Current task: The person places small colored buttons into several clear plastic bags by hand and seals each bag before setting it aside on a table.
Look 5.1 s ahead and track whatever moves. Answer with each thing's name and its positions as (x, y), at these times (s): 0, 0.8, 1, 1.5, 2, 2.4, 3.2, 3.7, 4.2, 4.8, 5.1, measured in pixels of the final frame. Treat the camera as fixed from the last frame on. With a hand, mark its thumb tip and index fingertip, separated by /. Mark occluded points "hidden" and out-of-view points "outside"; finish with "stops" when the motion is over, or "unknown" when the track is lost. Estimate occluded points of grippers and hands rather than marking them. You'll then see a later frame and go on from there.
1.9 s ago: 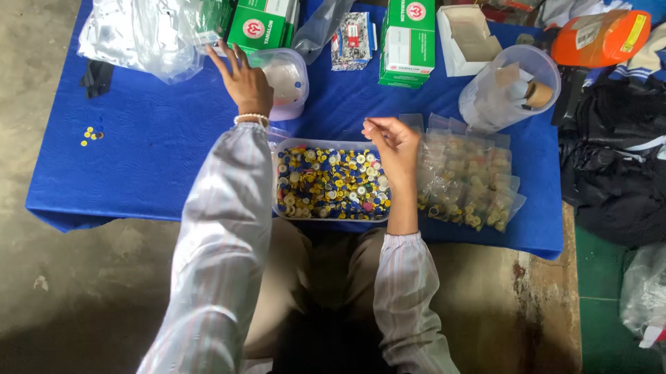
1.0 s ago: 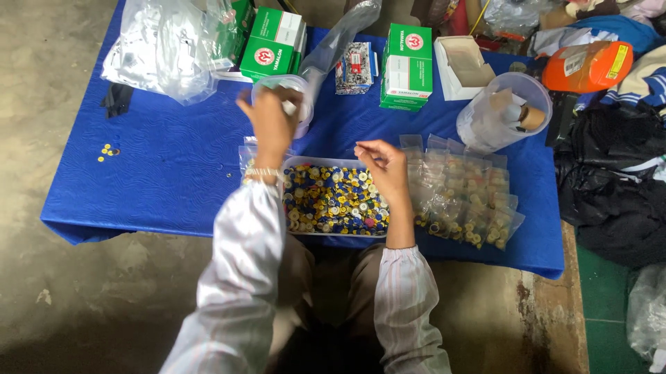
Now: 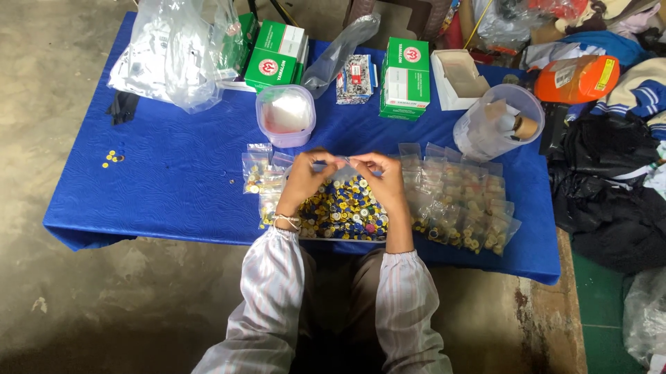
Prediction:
small clear zip bag: (344, 168) (347, 164) (346, 164) (346, 166) (348, 165) (344, 166) (322, 149) (335, 168) stops
left hand: (341, 164)/(346, 161) (351, 162)/(350, 168) (347, 161)/(347, 168) (346, 171)/(339, 172) (347, 167)/(342, 172) (342, 176)/(347, 160) (325, 159)/(318, 145) (329, 182)/(332, 166) (333, 178)/(337, 167) (338, 173)/(341, 156) (337, 174)/(338, 165)
right hand: (353, 164)/(349, 158) (350, 166)/(354, 158) (348, 169)/(351, 162) (350, 167)/(347, 162) (359, 165)/(353, 162) (354, 168)/(348, 156) (325, 204)/(327, 213) (359, 171)/(348, 166) (348, 171)/(349, 160) stops

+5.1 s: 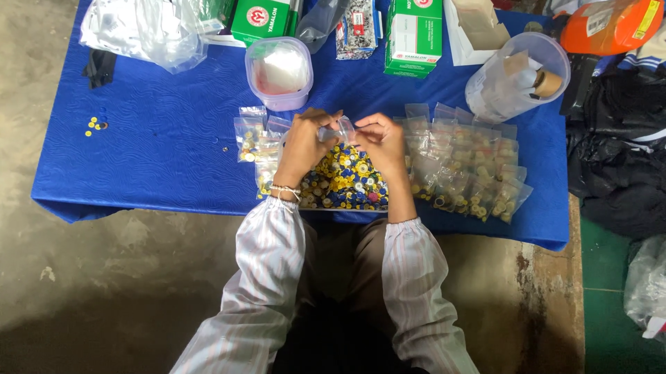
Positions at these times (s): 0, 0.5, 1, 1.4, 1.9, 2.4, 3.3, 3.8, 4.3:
small clear zip bag: (340, 130) (341, 133) (336, 125) (333, 126) (331, 133) (337, 135) (336, 113) (337, 117) (337, 119)
left hand: (338, 140)/(339, 130) (341, 144)/(347, 120) (334, 132)/(334, 120) (332, 137)/(334, 118) (325, 145)/(330, 125) (338, 145)/(341, 130) (348, 127)/(341, 104) (345, 130)/(336, 107) (343, 132)/(336, 108)
right hand: (355, 137)/(355, 124) (353, 137)/(349, 129) (359, 132)/(357, 130) (337, 166)/(343, 157) (353, 146)/(347, 138) (351, 133)/(350, 121) (369, 130)/(363, 119) (350, 157)/(354, 147) (348, 157)/(348, 151)

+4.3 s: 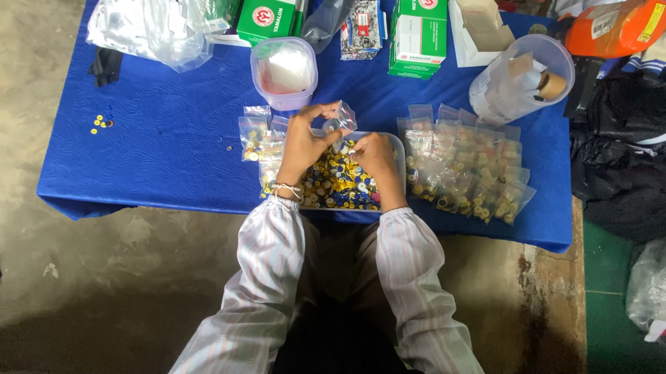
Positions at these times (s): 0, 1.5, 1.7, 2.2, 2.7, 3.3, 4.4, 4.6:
small clear zip bag: (341, 118) (345, 139) (342, 135) (342, 135) (343, 136) (346, 142) (351, 140) (351, 139)
left hand: (347, 132)/(340, 108) (351, 153)/(354, 129) (345, 150)/(349, 124) (342, 147)/(351, 122) (345, 150)/(350, 125) (356, 158)/(361, 132) (352, 148)/(355, 132) (351, 148)/(353, 132)
right hand: (352, 157)/(351, 151) (363, 131)/(364, 122) (362, 141)/(363, 133) (360, 142)/(358, 132) (361, 140)/(359, 131) (363, 137)/(363, 132) stops

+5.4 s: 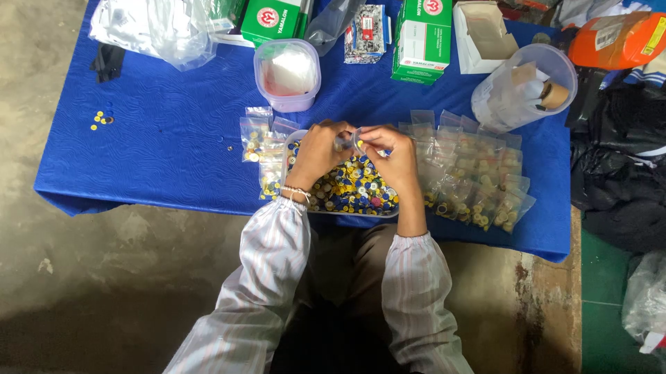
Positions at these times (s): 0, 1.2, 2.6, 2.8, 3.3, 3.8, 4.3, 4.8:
small clear zip bag: (350, 141) (341, 128) (349, 143) (351, 145) (356, 146) (355, 139) (339, 119) (337, 122)
left hand: (353, 153)/(356, 134) (342, 141)/(344, 120) (348, 154)/(356, 131) (348, 155)/(355, 132) (347, 159)/(352, 141) (360, 150)/(366, 121) (351, 134)/(339, 98) (345, 136)/(339, 97)
right hand: (362, 146)/(356, 136) (349, 173)/(351, 167) (358, 140)/(363, 133) (359, 135)/(361, 133) (378, 140)/(368, 130) (373, 136)/(364, 125) (333, 169)/(338, 158) (336, 166)/(337, 158)

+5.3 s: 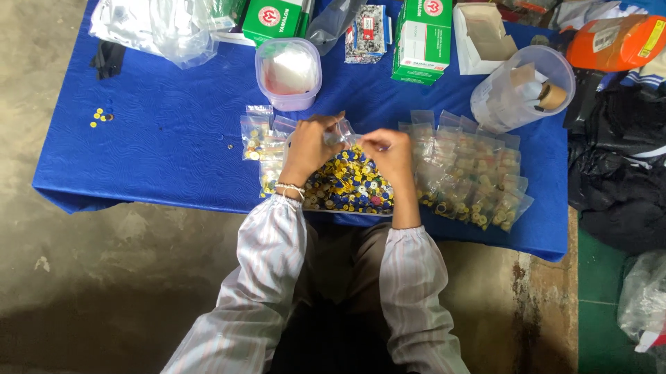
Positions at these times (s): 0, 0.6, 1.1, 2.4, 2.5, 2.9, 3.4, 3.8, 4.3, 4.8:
small clear zip bag: (342, 134) (344, 140) (343, 140) (358, 134) (358, 135) (350, 131) (345, 125) (365, 130) stops
yellow button: (346, 152) (355, 142) (357, 138) hidden hidden hidden hidden hidden hidden hidden
left hand: (343, 145)/(345, 114) (349, 154)/(351, 132) (349, 154)/(348, 136) (345, 142)/(351, 136) (344, 142)/(350, 136) (355, 150)/(353, 123) (352, 135)/(348, 125) (362, 154)/(362, 146) (364, 148)/(363, 137) (357, 143)/(362, 136)
right hand: (363, 145)/(358, 137) (362, 142)/(356, 131) (357, 144)/(353, 129) (371, 133)/(370, 131) (370, 131)/(369, 128) (360, 135)/(355, 127) (357, 136)/(358, 119) (373, 126)/(375, 115) (369, 127)/(372, 118) (378, 127)/(378, 120)

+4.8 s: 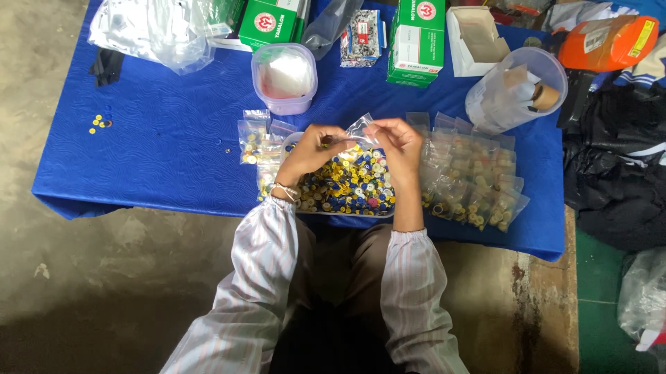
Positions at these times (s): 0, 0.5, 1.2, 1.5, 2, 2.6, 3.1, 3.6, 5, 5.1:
small clear zip bag: (360, 132) (354, 139) (349, 140) (341, 132) (339, 132) (343, 138) (337, 133) (334, 133) (340, 133) (342, 134)
left hand: (352, 144)/(356, 138) (361, 156)/(362, 123) (357, 155)/(357, 133) (350, 141)/(344, 124) (345, 146)/(339, 128) (343, 155)/(347, 128) (340, 146)/(338, 122) (337, 149)/(335, 122) (350, 148)/(350, 117) (349, 148)/(349, 117)
right hand: (372, 128)/(372, 122) (361, 135)/(368, 125) (362, 135)/(371, 129) (352, 163)/(351, 163) (332, 179)/(333, 180) (356, 140)/(358, 133) (333, 177)/(335, 172) (338, 173)/(340, 168) (360, 166)/(356, 158) (361, 155)/(356, 151)

